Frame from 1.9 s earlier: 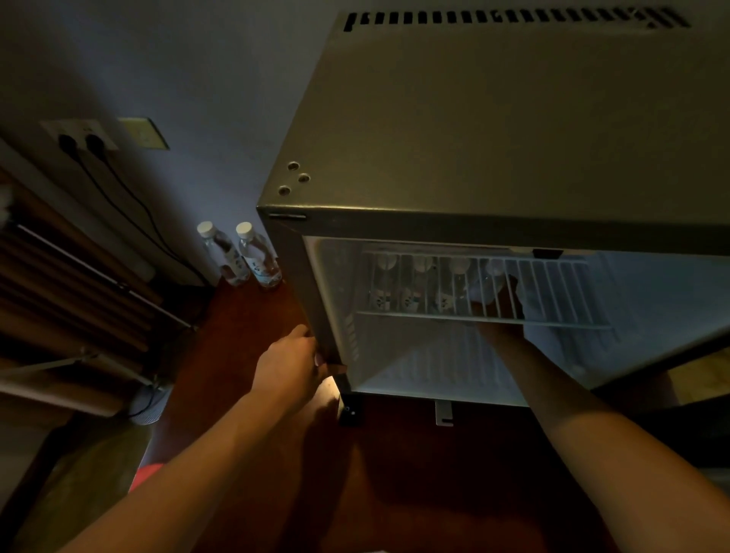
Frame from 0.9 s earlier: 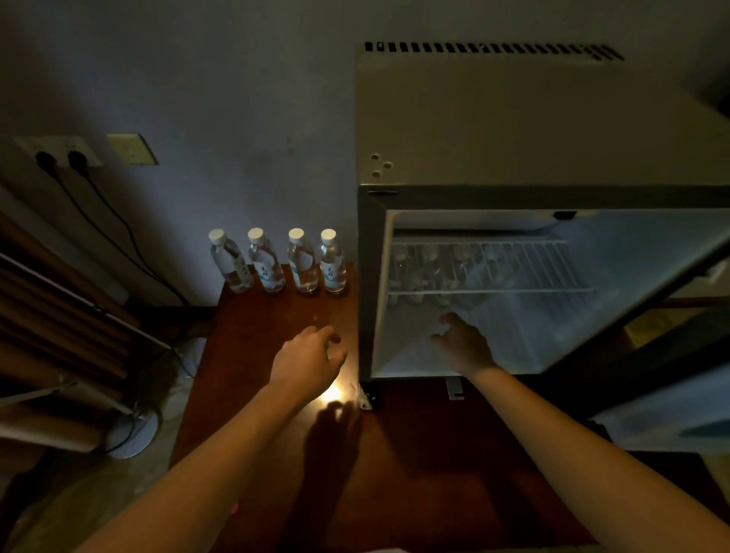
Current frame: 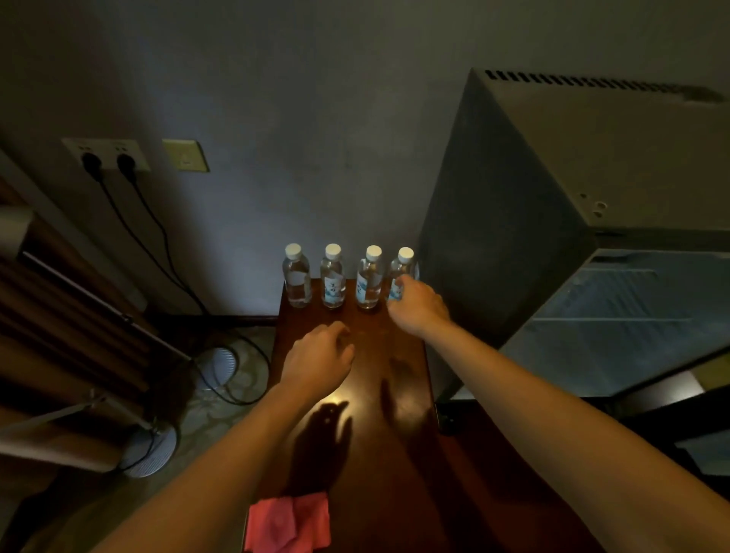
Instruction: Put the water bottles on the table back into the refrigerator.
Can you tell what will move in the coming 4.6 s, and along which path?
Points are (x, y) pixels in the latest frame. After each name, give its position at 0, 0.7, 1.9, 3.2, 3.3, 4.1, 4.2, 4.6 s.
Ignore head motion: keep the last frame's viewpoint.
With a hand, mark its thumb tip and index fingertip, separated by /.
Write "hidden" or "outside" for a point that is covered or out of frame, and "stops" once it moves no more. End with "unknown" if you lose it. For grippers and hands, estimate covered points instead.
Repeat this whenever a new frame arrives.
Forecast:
clear water bottle with blue-white label: (400, 275) (396, 282) (412, 390) (581, 364) (586, 362) (582, 340) (579, 329) (571, 307)
left hand: (353, 340)/(349, 324) (332, 313)/(330, 305) (403, 420)/(394, 368) (470, 374)/(461, 365) (475, 368)/(464, 354) (485, 367)/(471, 353) (485, 367)/(479, 355) (500, 365)/(475, 356)
right hand: (391, 300)/(395, 280) (393, 276)/(401, 247) (435, 370)/(435, 364) (577, 369)/(592, 359) (584, 365)/(597, 353) (583, 348)/(600, 332) (576, 339)/(595, 325) (570, 318)/(589, 308)

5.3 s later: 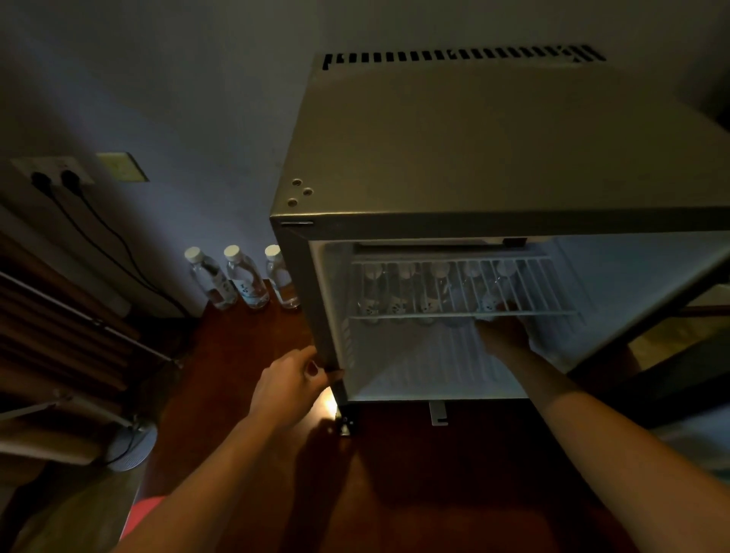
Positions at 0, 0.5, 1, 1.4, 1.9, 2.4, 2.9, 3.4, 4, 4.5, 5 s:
clear water bottle with blue-white label: (283, 279) (283, 279) (283, 279) (283, 279) (276, 277) (269, 293) (223, 353) (251, 394) (357, 404) (378, 383) (376, 374)
left hand: (338, 369)/(331, 358) (303, 391)/(299, 383) (206, 383)/(203, 381) (176, 343)/(179, 336) (175, 328)/(179, 323) (175, 336)/(181, 332) (190, 382)/(192, 360) (242, 431)/(239, 386) (335, 447)/(332, 391) (331, 380)/(323, 353) (328, 363)/(324, 350)
right hand: (477, 316)/(494, 310) (390, 378)/(398, 375) (238, 360)/(242, 351) (239, 274)/(250, 259) (255, 264)/(273, 233) (261, 286)/(264, 270) (221, 331)/(220, 314) (244, 382)/(248, 353) (348, 425)/(364, 392) (368, 392)/(387, 357) (368, 385)/(377, 347)

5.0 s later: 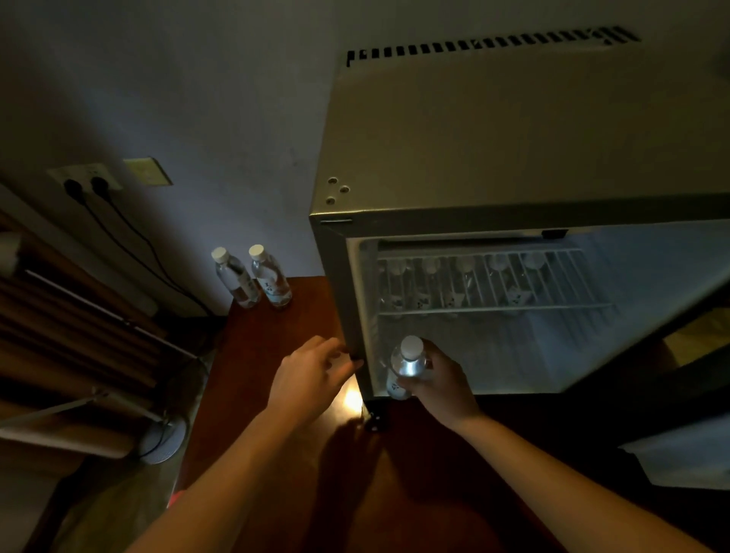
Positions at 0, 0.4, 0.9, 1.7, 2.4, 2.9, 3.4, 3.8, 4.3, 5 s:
clear water bottle with blue-white label: (405, 368) (398, 340) (394, 311) (387, 318) stops
clear water bottle with blue-white label: (270, 277) (270, 277) (270, 277) (270, 277) (270, 277) (264, 276) (258, 309) (241, 352) (270, 391) (367, 392)
left hand: (358, 358)/(352, 346) (359, 360)/(352, 348) (361, 359)/(355, 344) (313, 389)/(315, 383) (212, 334)/(219, 325) (210, 321)/(217, 314) (209, 325)/(216, 315) (236, 384)/(233, 331) (271, 426)/(278, 376) (361, 429)/(363, 381)
right hand: (396, 379)/(404, 342) (390, 355)/(400, 319) (387, 327)/(402, 298) (376, 410)/(382, 415) (245, 299)/(247, 286) (244, 261)/(255, 237) (253, 288)/(257, 275) (231, 326)/(235, 320) (265, 365)/(275, 359) (365, 405)/(381, 375)

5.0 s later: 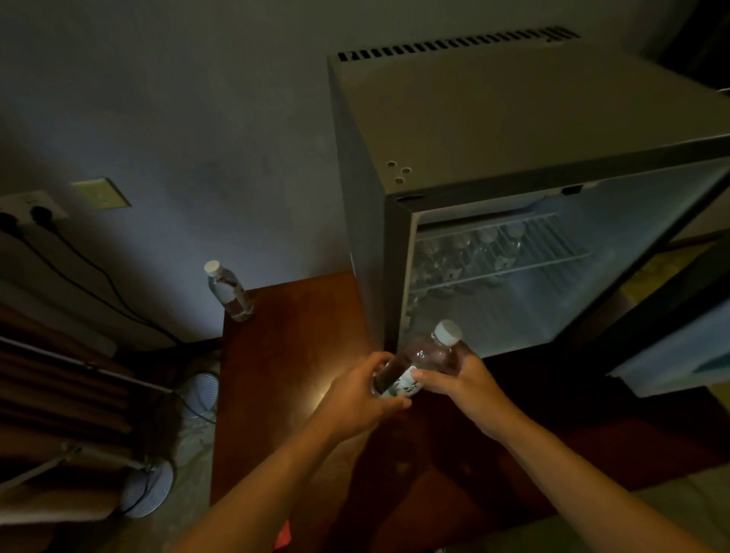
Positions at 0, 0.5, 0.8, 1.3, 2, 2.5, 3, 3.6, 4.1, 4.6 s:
clear water bottle with blue-white label: (415, 363) (447, 342) (450, 335) (442, 310) (439, 290) (446, 289) stops
clear water bottle with red-trimmed label: (229, 292) (229, 292) (229, 292) (229, 292) (229, 292) (229, 292) (229, 292) (229, 292) (228, 292) (236, 314)
left hand: (410, 401)/(399, 358) (393, 346)/(380, 330) (390, 337)/(379, 332) (391, 339)/(377, 332) (389, 339)/(376, 328) (380, 345)/(369, 336) (306, 376)/(306, 361) (183, 366)/(185, 353) (180, 346)/(183, 337) (181, 356)/(183, 345)
right hand: (414, 375)/(420, 347) (436, 351)/(443, 320) (438, 345)/(440, 313) (432, 323)/(434, 296) (434, 305)/(439, 278) (443, 314)/(452, 296) (335, 378)/(337, 384) (203, 301)/(205, 292) (203, 277)/(215, 261) (224, 297)/(221, 286)

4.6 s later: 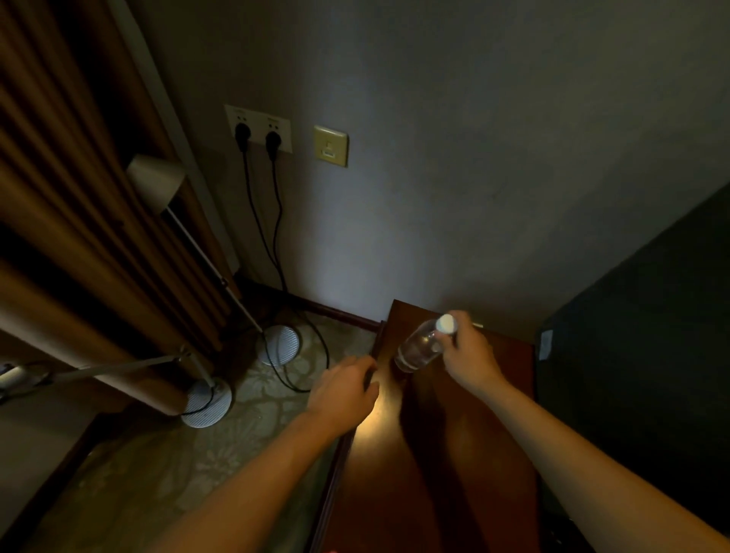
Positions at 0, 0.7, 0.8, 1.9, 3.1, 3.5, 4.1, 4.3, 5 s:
clear water bottle with red-trimmed label: (423, 344) (467, 465) (490, 484) outside (725, 508) (724, 494) (723, 482) (729, 479) (729, 479)
left hand: (380, 376)/(378, 360) (451, 509)/(445, 452) (476, 530)/(463, 472) outside/(642, 508) (664, 525)/(646, 501) (664, 523)/(648, 501) (668, 529)/(647, 502) (669, 547)/(640, 500) outside
right hand: (439, 333)/(440, 318) (505, 505)/(507, 463) (541, 530)/(545, 468) outside (714, 522)/(719, 480) (713, 503)/(729, 457) (704, 493)/(718, 453) (701, 506)/(715, 468) outside

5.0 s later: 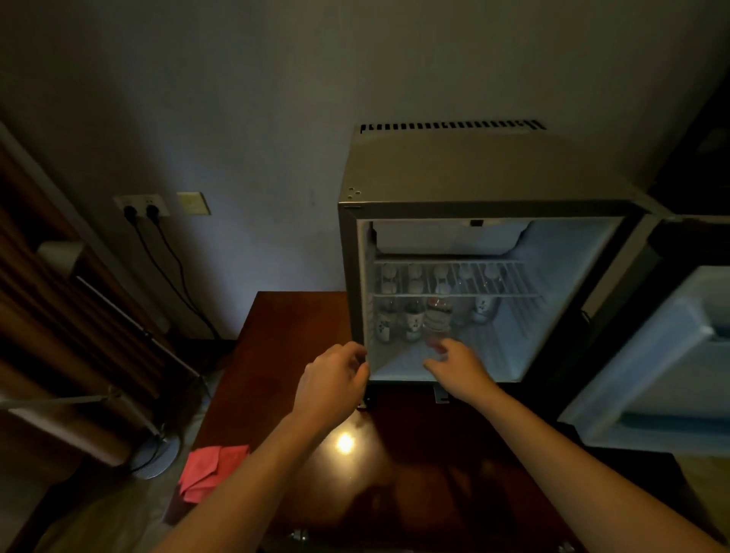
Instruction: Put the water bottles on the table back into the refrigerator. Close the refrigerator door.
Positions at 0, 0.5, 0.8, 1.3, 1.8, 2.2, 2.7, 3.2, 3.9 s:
mini refrigerator door: (662, 353) (662, 353) (662, 353) (662, 353) outside outside outside (549, 462) (485, 338)
left hand: (367, 358)/(368, 345) (461, 365)/(455, 346) (586, 347)/(576, 323) outside outside outside outside outside/(684, 335) (433, 265)/(428, 253)
right hand: (424, 361)/(426, 344) (521, 357)/(514, 340) (685, 332)/(671, 313) outside outside outside outside (669, 290)/(628, 277) (524, 237)/(529, 214)

